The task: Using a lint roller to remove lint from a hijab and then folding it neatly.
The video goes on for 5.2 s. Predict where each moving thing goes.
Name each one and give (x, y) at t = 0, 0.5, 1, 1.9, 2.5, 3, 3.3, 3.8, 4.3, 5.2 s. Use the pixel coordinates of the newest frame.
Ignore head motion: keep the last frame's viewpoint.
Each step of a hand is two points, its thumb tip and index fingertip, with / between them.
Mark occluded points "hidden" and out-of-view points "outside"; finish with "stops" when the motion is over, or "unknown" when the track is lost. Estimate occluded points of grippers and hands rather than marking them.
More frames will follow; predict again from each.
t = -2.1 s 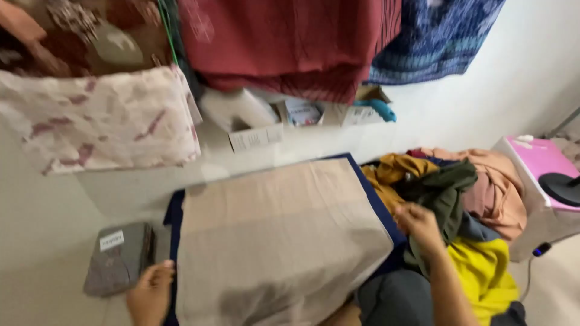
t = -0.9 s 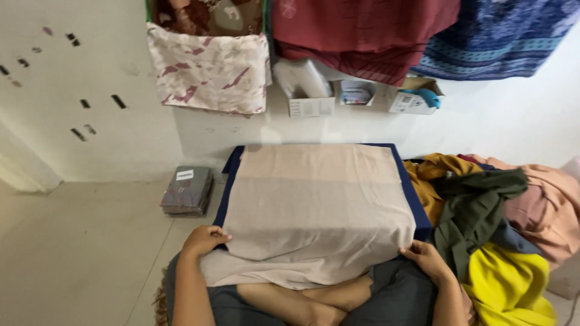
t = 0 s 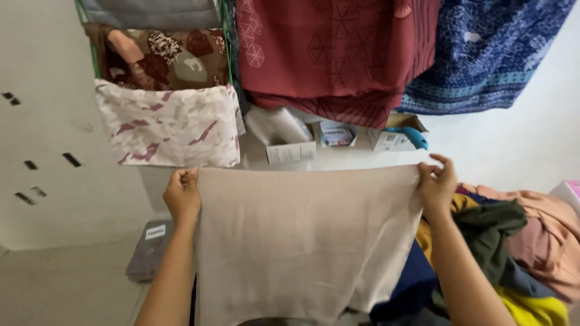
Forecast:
beige hijab: (299, 243) (297, 232) (294, 231) (291, 247) (294, 248) (299, 246) (296, 240) stops
blue lint roller: (406, 134) (406, 134) (406, 134) (406, 134) (406, 134) (406, 134) (406, 134) (406, 134) (400, 130) (207, 234)
left hand: (193, 170)/(191, 175) (215, 191)/(211, 194) (217, 196)/(206, 196) (199, 287)/(190, 294) (194, 284)/(190, 290) (203, 289)/(198, 292) (247, 252)/(242, 235) (234, 248)/(227, 227) (193, 246)/(191, 235) (176, 240)/(181, 234)
right hand: (422, 163)/(433, 155) (369, 181)/(371, 178) (376, 184)/(383, 177) (387, 283)/(383, 291) (403, 289)/(411, 292) (409, 285)/(419, 283) (326, 256)/(328, 240) (390, 223)/(397, 221) (409, 136)/(411, 124) (223, 244)/(224, 230)

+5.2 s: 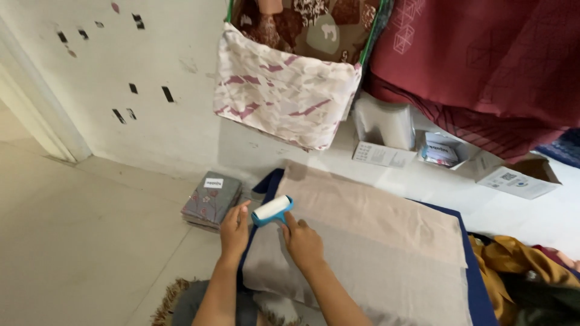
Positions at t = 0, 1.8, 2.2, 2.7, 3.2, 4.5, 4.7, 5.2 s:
blue lint roller: (274, 213) (364, 286) (342, 192) (368, 300) (385, 216) (414, 211) (421, 248) (444, 300)
left hand: (246, 209)/(249, 203) (290, 237)/(286, 212) (296, 237)/(289, 216) (295, 241)/(291, 218) (293, 241)/(288, 218) (288, 241)/(282, 220) stops
right hand: (286, 229)/(290, 215) (377, 316)/(385, 300) (343, 207)/(352, 198) outside/(385, 321) (384, 234)/(395, 225) (414, 227)/(426, 220) (422, 276)/(435, 264) outside/(460, 325)

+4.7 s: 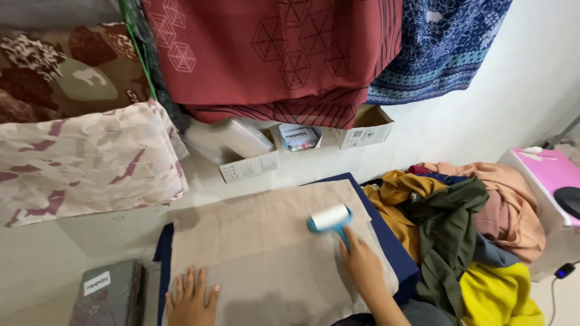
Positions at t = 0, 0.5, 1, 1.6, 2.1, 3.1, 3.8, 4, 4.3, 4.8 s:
beige hijab: (276, 261) (276, 261) (276, 261) (276, 261) (276, 261) (272, 269) (272, 270) (275, 272) (274, 277) (271, 278)
blue lint roller: (331, 220) (367, 253) (335, 182) (385, 257) (398, 118) (382, 128) stops
left hand: (218, 289)/(201, 270) (217, 289)/(200, 269) (218, 289)/(201, 269) (213, 289)/(195, 270) (210, 277)/(197, 263) (174, 303)/(157, 307) (171, 306)/(156, 304) (176, 312)/outside (164, 314)/(166, 319) (170, 286)/(168, 287)
right hand: (341, 245)/(347, 227) (381, 286)/(386, 266) (343, 196)/(349, 185) (408, 290)/(408, 265) (424, 142)/(420, 129) (374, 248)/(382, 240) (373, 263)/(382, 258) (373, 263)/(384, 269) (382, 253)/(384, 248) (372, 229)/(381, 217)

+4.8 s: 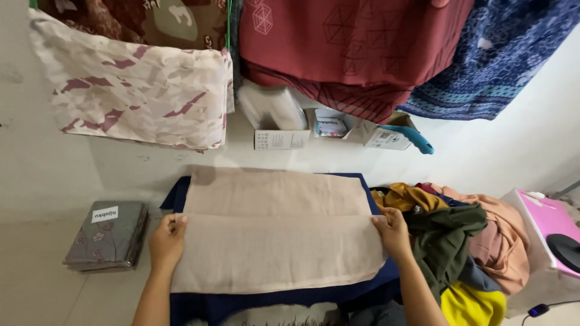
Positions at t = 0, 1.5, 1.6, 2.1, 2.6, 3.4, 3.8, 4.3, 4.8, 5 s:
blue lint roller: (408, 134) (401, 126) (395, 123) (292, 223) (220, 242) (321, 247) (232, 261) (346, 255) (385, 245) (405, 173)
left hand: (185, 220)/(181, 222) (180, 242)/(170, 224) (181, 244)/(169, 228) (176, 233)/(167, 218) (182, 243)/(177, 226) (196, 245)/(191, 228) (213, 253)/(208, 235) (210, 256)/(207, 234) (210, 251)/(207, 234) (214, 249)/(210, 231)
right hand: (374, 218)/(384, 210) (410, 128)/(427, 123) (409, 131)/(413, 132) (322, 236)/(313, 216) (249, 239)/(232, 229) (354, 251)/(340, 238) (263, 256)/(249, 248) (382, 258)/(364, 243) (423, 255)/(410, 238) (440, 204)/(439, 184)

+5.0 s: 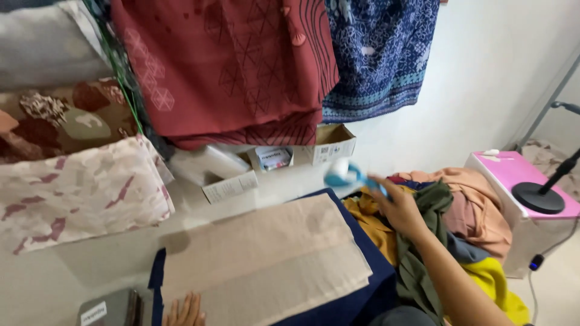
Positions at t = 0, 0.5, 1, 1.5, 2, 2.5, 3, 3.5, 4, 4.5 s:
beige hijab: (263, 264) (263, 264) (258, 274) (255, 257) (255, 244) (255, 247) (251, 243) outside outside outside
blue lint roller: (345, 176) (347, 141) (341, 141) stops
left hand: (205, 307)/(197, 290) (197, 310)/(192, 293) outside outside (154, 258)/(151, 258) (169, 248)/(164, 248) (157, 249)/(153, 247) outside outside outside
right hand: (374, 194)/(369, 177) (356, 141)/(360, 128) (365, 282)/(355, 267) (357, 274)/(353, 272) (333, 199)/(333, 197) (313, 198)/(316, 196) (323, 202)/(322, 195) (394, 285)/(390, 283) (389, 305)/(385, 292) (421, 225)/(419, 212)

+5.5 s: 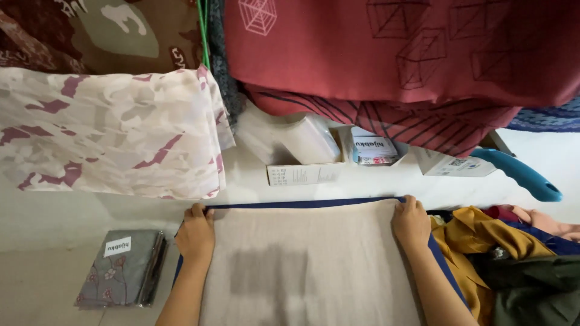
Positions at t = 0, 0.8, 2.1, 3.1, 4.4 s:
beige hijab: (308, 270) (319, 282) stops
blue lint roller: (509, 167) (509, 167) (505, 160) (180, 278) (233, 248)
left hand: (211, 212)/(201, 215) (236, 231)/(218, 212) (175, 314)/(168, 300) (163, 321)/(160, 306) (207, 316)/(197, 293)
right hand: (398, 203)/(407, 198) (391, 221)/(397, 205) (518, 176)/(531, 163) (202, 293)/(197, 272) (250, 273)/(250, 250)

